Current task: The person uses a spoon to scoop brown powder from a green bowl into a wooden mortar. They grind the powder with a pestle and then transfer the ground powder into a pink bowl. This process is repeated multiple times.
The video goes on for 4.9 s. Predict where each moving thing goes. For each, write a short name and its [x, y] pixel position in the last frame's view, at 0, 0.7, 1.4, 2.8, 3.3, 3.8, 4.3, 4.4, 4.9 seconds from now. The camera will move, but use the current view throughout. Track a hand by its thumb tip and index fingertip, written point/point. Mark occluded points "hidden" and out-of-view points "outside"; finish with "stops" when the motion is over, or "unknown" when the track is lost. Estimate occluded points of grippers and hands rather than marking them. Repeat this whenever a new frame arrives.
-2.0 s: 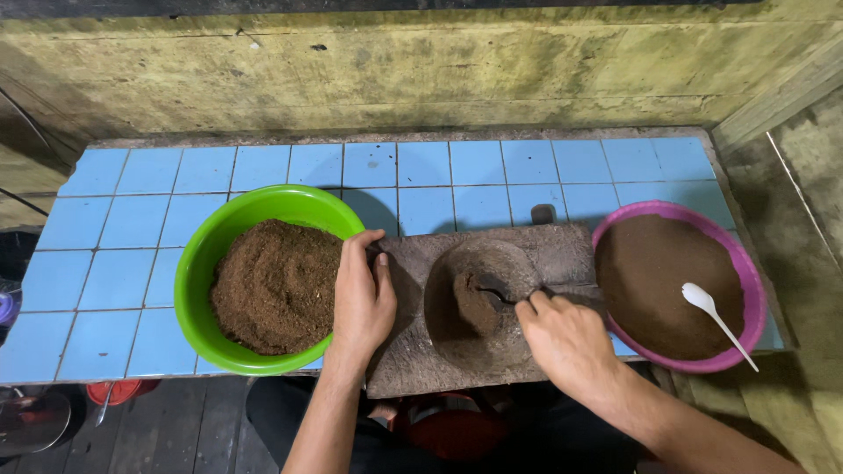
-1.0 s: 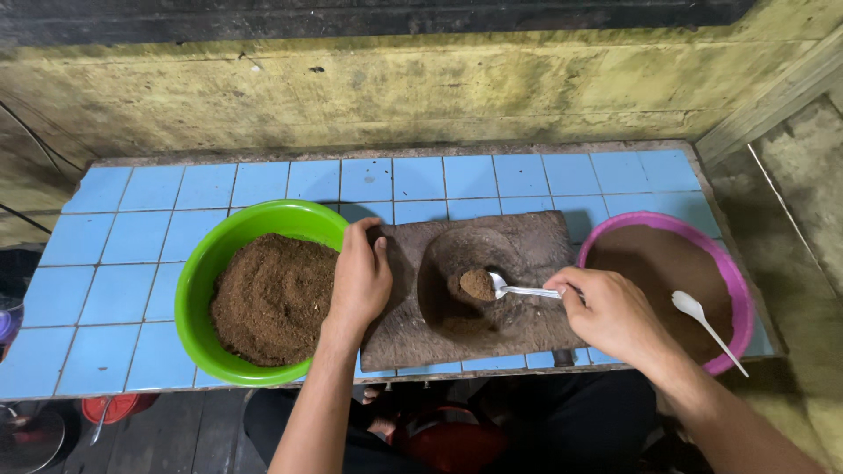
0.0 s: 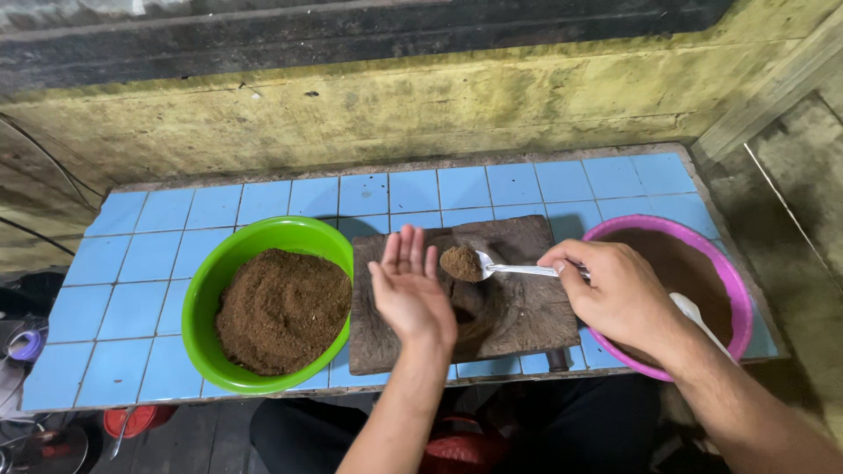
metal spoon: [503, 269] [682, 266] [672, 301] [499, 275] [481, 285] [477, 352] [478, 349] [483, 349] [487, 298]
wooden block mortar: [461, 291] [461, 291] [461, 291] [457, 293] [457, 300] [464, 325] stops
left hand: [369, 267]/[393, 233] [561, 239]/[595, 215] [570, 265]/[586, 250] [380, 268]/[366, 230] [373, 277]/[365, 232] [371, 299]/[364, 259] [371, 303]/[363, 262] [369, 303]/[363, 263] [374, 308]/[363, 261]
right hand: [559, 267]/[544, 269] [756, 279]/[725, 277] [701, 327]/[691, 321] [553, 289]/[547, 286] [504, 281]/[496, 276] [517, 363]/[504, 357] [516, 364]/[502, 356] [525, 363]/[512, 349] [508, 309]/[504, 305]

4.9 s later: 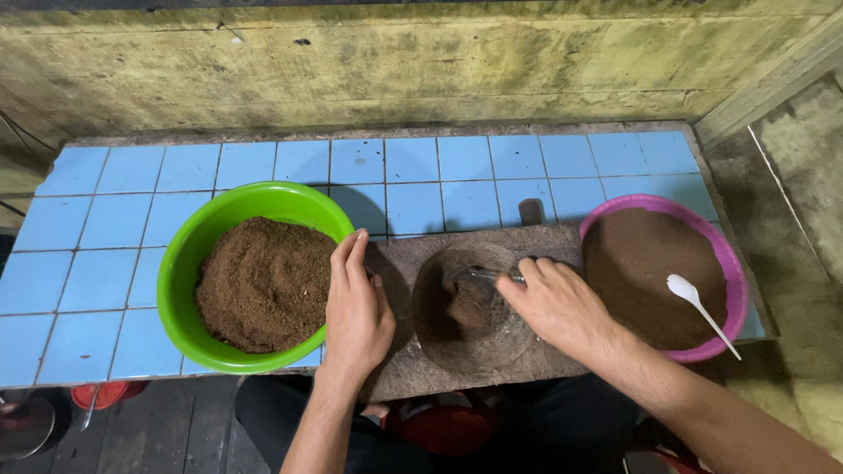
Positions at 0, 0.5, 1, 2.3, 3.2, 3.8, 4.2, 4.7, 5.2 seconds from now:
metal spoon: [493, 275] [489, 280] [485, 276] [495, 291] [492, 328] [492, 292] [500, 275] [511, 262] [536, 252]
wooden block mortar: [473, 309] [472, 308] [473, 308] [473, 309] [470, 302] [466, 276] stops
left hand: [375, 284]/[365, 233] [376, 284]/[365, 232] [376, 281]/[365, 230] [380, 282]/[367, 231] [380, 269]/[364, 226] [380, 245]/[367, 199] [373, 218]/[388, 238] [367, 235]/[367, 210] [422, 229]/[458, 203]
right hand: [515, 288]/[511, 283] [510, 292]/[507, 289] [503, 285]/[503, 288] [524, 315]/[516, 310] [540, 331]/[520, 328] [537, 287]/[529, 300] [548, 268]/[538, 281] [562, 255]/[551, 269] [592, 244]/[583, 258]

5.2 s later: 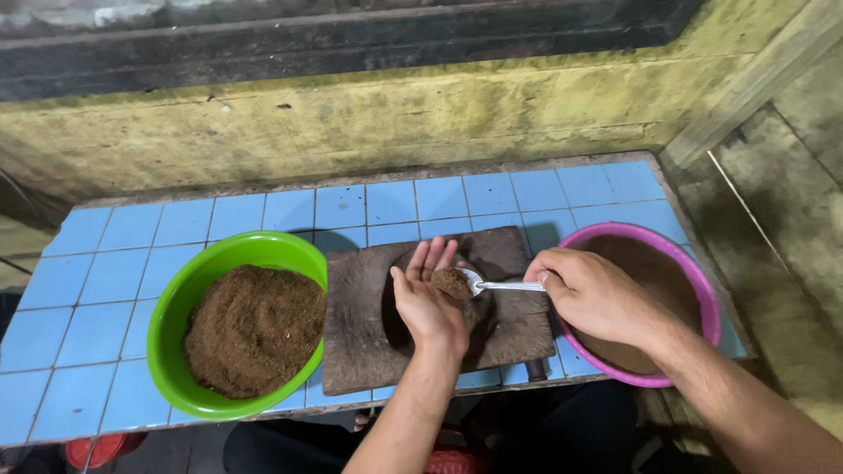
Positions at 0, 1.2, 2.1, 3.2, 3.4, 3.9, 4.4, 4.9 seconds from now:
metal spoon: [493, 284] [697, 338] [666, 272] [459, 307] [435, 337] [429, 363] [445, 330] [448, 338]
wooden block mortar: [439, 308] [439, 308] [439, 308] [437, 329] [441, 336] stops
left hand: [391, 268]/[424, 243] [553, 286]/[575, 271] [647, 312]/[644, 288] [350, 293]/[334, 260] [349, 298]/[335, 269] stops
right hand: [541, 275]/[536, 288] [739, 349]/[724, 353] [704, 320]/[697, 303] [491, 340]/[484, 325] [456, 368]/[450, 345] [468, 401]/[448, 373] [477, 367]/[461, 342] [490, 373]/[470, 352]

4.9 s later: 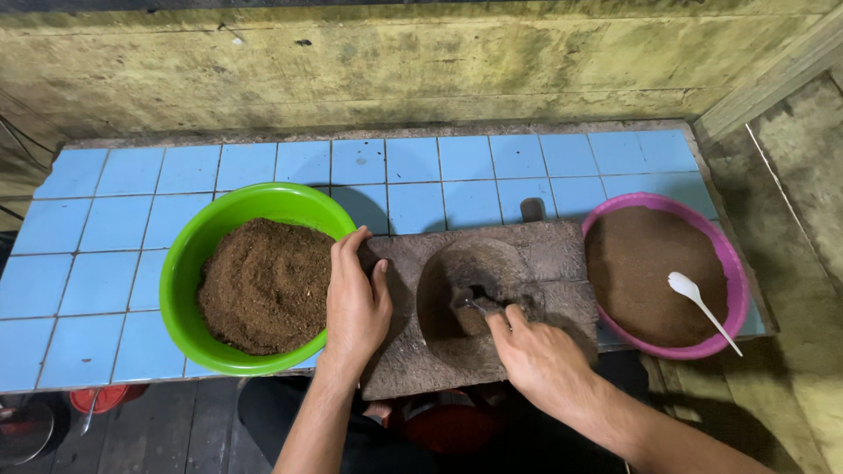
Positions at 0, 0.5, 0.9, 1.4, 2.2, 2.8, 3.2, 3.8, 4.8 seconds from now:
metal spoon: [477, 305] [489, 295] [496, 288] [494, 306] [494, 299] [503, 269] [512, 254] [631, 255] [738, 264]
wooden block mortar: [476, 308] [475, 307] [475, 307] [475, 308] [471, 288] [470, 272] stops
left hand: [379, 264]/[366, 231] [378, 262]/[365, 229] [380, 263]/[364, 226] [381, 264]/[365, 229] [381, 245]/[365, 211] [333, 222]/[362, 203] [363, 249]/[394, 215] [521, 224]/[578, 198] [600, 248]/[623, 244]
right hand: [521, 343]/[499, 321] [534, 332]/[506, 303] [527, 308]/[520, 303] [524, 317]/[519, 318] [545, 298]/[535, 305] [559, 269]/[546, 279] [578, 255]/[565, 266] [715, 262]/[677, 261] [762, 287]/[752, 282]

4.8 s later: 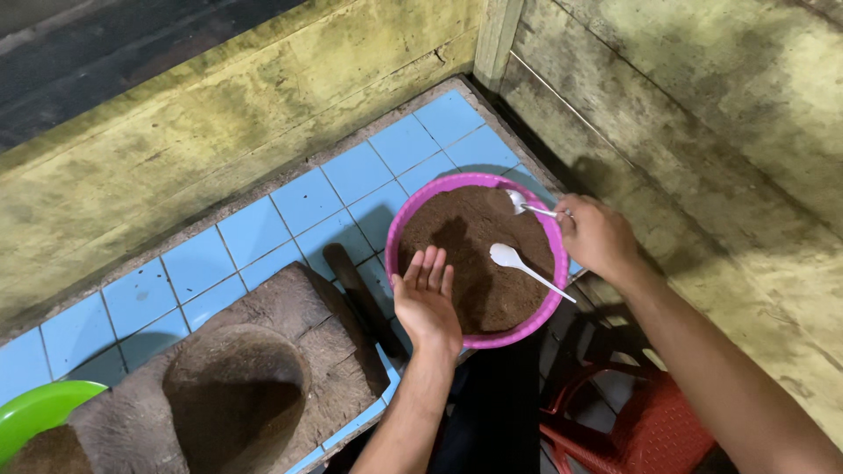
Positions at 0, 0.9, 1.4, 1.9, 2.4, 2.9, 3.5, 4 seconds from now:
metal spoon: [537, 209] [538, 218] [522, 208] [256, 378] [246, 433] [273, 453] [272, 415] [268, 410]
wooden block mortar: [234, 398] [234, 398] [234, 398] [235, 403] [240, 421] [236, 446] [239, 452] [241, 453]
left hand: [392, 275]/[421, 252] [411, 324]/[424, 293] outside/[104, 439] [110, 419]/[81, 388] [89, 445]/[79, 409] [82, 473]/[72, 438] outside/[71, 445] outside/[73, 446]
right hand: [564, 224]/[558, 220] [576, 232]/[581, 230] [564, 226]/[556, 217] [329, 373]/[314, 366] [298, 449]/[285, 443] outside/[306, 463] [328, 443]/[310, 435] [323, 435]/[305, 429]

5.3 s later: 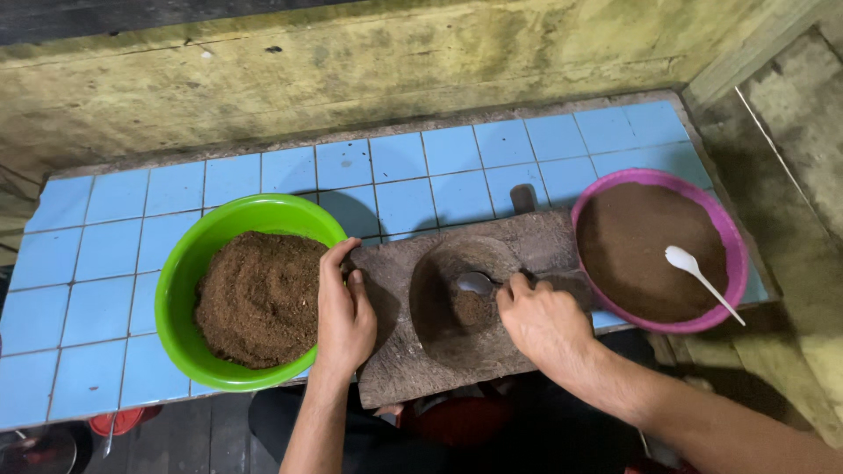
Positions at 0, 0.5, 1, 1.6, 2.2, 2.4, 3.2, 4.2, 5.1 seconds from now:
metal spoon: [490, 286] [491, 298] [489, 328] [493, 275] [492, 254] [495, 248] [690, 238] [713, 217] [516, 245]
wooden block mortar: [469, 305] [471, 305] [470, 303] [459, 272] stops
left hand: [354, 276]/[354, 242] [355, 275]/[356, 243] [355, 273]/[356, 239] [353, 237]/[350, 206] [318, 237]/[296, 207] [304, 265]/[324, 225] [558, 204]/[605, 177] [669, 262]/[665, 239] [352, 232]/[352, 210]
right hand: [519, 308]/[514, 301] [517, 310]/[514, 310] [531, 320]/[520, 326] [549, 272]/[528, 273] [549, 252]/[523, 251] [560, 240]/[526, 243] [784, 256]/[731, 239] [750, 252]/[743, 234] [592, 280]/[570, 258]

